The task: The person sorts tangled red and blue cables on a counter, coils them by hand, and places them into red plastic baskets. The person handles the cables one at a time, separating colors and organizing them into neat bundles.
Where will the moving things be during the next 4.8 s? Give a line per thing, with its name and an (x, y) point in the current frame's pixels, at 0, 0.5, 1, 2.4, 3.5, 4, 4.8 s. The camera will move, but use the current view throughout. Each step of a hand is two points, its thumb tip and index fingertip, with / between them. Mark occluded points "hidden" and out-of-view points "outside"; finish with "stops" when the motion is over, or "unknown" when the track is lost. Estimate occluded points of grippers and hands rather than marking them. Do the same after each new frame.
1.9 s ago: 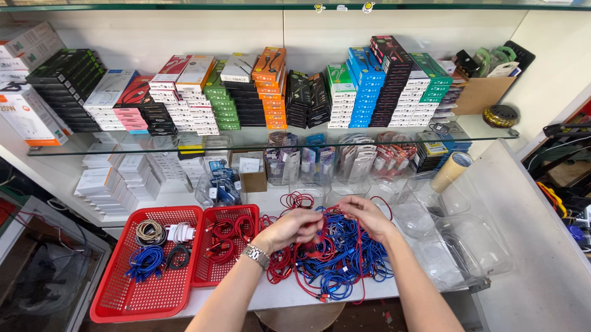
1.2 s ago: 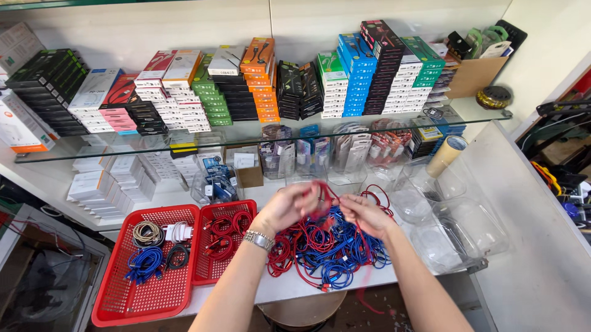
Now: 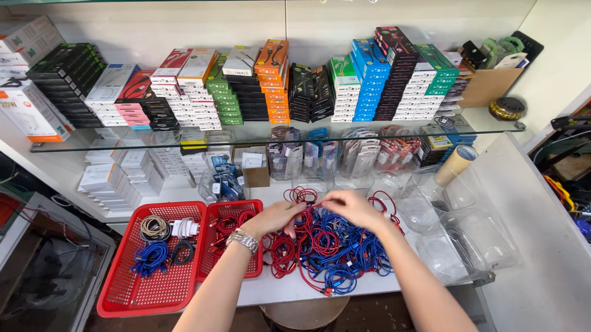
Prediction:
red braided cable: (305, 214) (287, 202) (289, 222) (224, 219) stops
blue braided cable: hidden hidden hidden hidden (349, 220) (361, 170) (386, 186)
left hand: (301, 205)/(295, 222) (288, 187)/(292, 191) (292, 217)/(298, 225) (227, 234)/(224, 222) (319, 211)/(320, 205) (347, 213)/(345, 214) (335, 228)/(331, 207)
right hand: (325, 206)/(322, 205) (298, 226)/(295, 225) (294, 223)/(285, 213) (232, 219)/(237, 209) (357, 220)/(363, 213) (383, 157)/(374, 159) (365, 184)/(356, 190)

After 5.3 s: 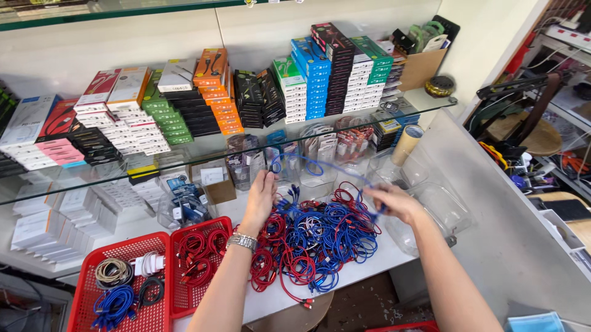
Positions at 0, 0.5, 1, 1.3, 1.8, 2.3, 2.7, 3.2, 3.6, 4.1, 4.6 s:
blue braided cable: (316, 167) (323, 187) (330, 179) (319, 199) (279, 178) (291, 198) (275, 192) (210, 203) (266, 207) (276, 195) (268, 194)
left hand: (273, 173)/(279, 178) (316, 195)/(309, 200) (256, 174)/(263, 180) (303, 190)/(310, 203) (233, 169)/(243, 171) (309, 192)/(316, 197) (261, 179)/(266, 183) (207, 182)/(212, 184) (273, 187)/(276, 191) (288, 193)/(284, 211) (253, 199)/(261, 212)
right hand: (365, 192)/(368, 194) (328, 194)/(332, 189) (380, 191)/(378, 189) (326, 197)/(326, 210) (359, 208)/(350, 210) (310, 214)/(306, 219) (326, 217)/(323, 213) (371, 232)/(364, 225) (328, 225)/(320, 233) (347, 220)/(345, 193) (323, 173)/(317, 176)

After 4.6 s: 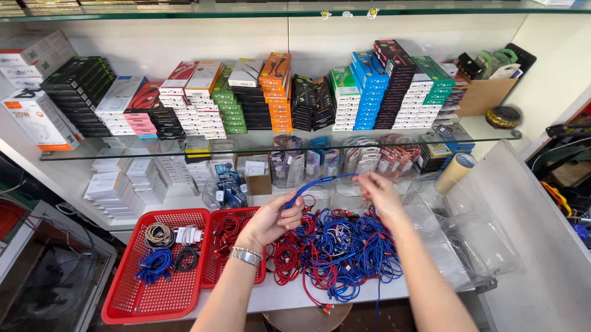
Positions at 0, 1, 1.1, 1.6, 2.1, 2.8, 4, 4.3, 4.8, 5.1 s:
blue braided cable: (305, 190) (314, 200) (308, 197) (331, 208) (308, 206) (312, 212) (303, 204) (311, 220) (311, 211) (303, 215)
left hand: (294, 190)/(299, 203) (312, 189)/(328, 187) (308, 188)/(320, 186) (333, 206)/(334, 218) (320, 210)/(312, 217) (316, 203)/(311, 217) (302, 188)/(309, 192) (308, 206)/(313, 220) (312, 211)/(316, 207) (298, 215)/(296, 207)
right hand: (362, 180)/(356, 183) (323, 237)/(314, 241) (313, 251)/(301, 257) (355, 188)/(350, 195) (354, 231)/(346, 235) (353, 211)/(344, 218) (307, 241)/(298, 244) (321, 221)/(325, 219) (323, 203)/(319, 210) (313, 213)/(316, 209)

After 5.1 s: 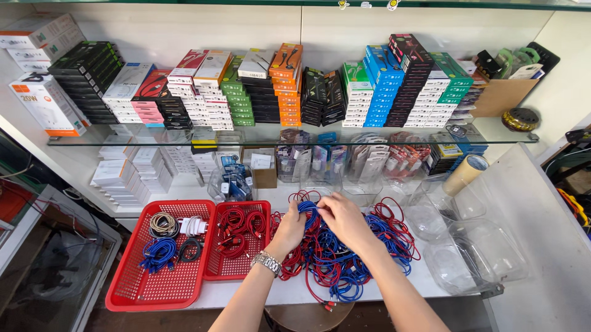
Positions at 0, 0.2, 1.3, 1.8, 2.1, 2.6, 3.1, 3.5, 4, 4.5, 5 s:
blue braided cable: (308, 213) (305, 212) (197, 239) (193, 244) (186, 244) (188, 249) stops
left hand: (303, 213)/(301, 205) (303, 214)/(303, 206) (193, 235)/(193, 236) (196, 258)/(190, 252) (188, 251)/(188, 246) (252, 215)/(255, 209) (320, 222)/(322, 221) (336, 235)/(331, 219) (351, 230)/(344, 228) (370, 213)/(371, 216) (378, 191)/(386, 194)
right hand: (319, 212)/(322, 208) (311, 208)/(315, 204) (201, 232)/(197, 228) (195, 234)/(194, 230) (188, 230)/(188, 226) (299, 210)/(301, 208) (354, 238)/(354, 229) (371, 207)/(372, 203) (380, 252)/(397, 263) (401, 214)/(392, 218) (395, 214)/(396, 218)

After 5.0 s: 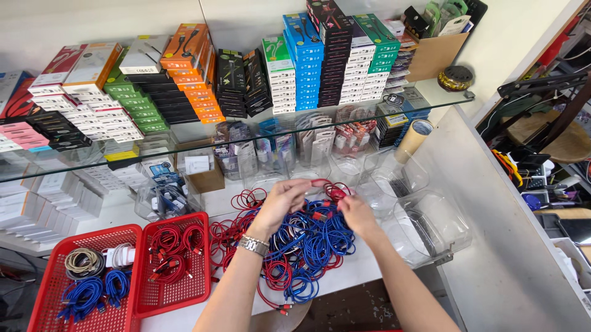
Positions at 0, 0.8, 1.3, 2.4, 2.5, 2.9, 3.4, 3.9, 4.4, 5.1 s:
red braided cable: (331, 191) (295, 184) (282, 183) (261, 200) (259, 199) (251, 220) (258, 211) (251, 192) (302, 169) (271, 182)
left hand: (306, 186)/(316, 186) (301, 189)/(297, 166) (249, 186)/(252, 180) (249, 204)/(251, 193) (246, 205)/(249, 194) (231, 218)/(227, 207) (254, 230)/(250, 222) (267, 233)/(273, 229) (231, 233)/(240, 229) (248, 181)/(256, 176)
right hand: (338, 199)/(341, 202) (294, 170)/(296, 180) (324, 183)/(324, 183) (281, 199)/(281, 195) (288, 193)/(275, 199) (335, 222)/(337, 208) (278, 203)/(274, 211) (270, 190)/(267, 188) (317, 167)/(318, 168) (292, 195)/(287, 184)

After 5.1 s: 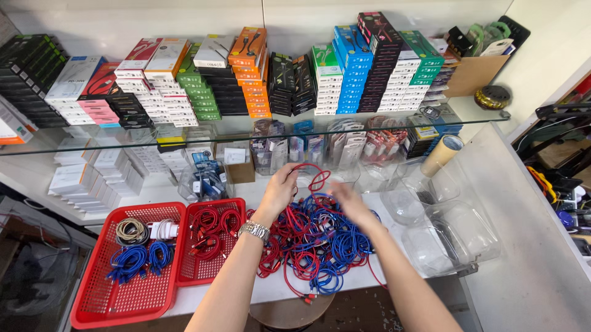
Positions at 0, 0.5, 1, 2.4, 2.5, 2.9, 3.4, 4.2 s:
red braided cable: (314, 177) (351, 174) (342, 201) (272, 198) (276, 203) (307, 198) (306, 217) (310, 198)
left hand: (296, 172)/(303, 169) (281, 214)/(287, 218) (249, 181)/(253, 179) (275, 188)/(282, 193) (281, 200)/(285, 206) (301, 186)/(309, 192) (299, 211)/(303, 226) (294, 183)/(303, 186)
right hand: (334, 191)/(329, 181) (369, 168)/(363, 177) (427, 210)/(423, 212) (273, 250)/(266, 258) (296, 223)/(292, 230) (318, 206)/(312, 211) (341, 191)/(335, 193) (317, 222)/(308, 226)

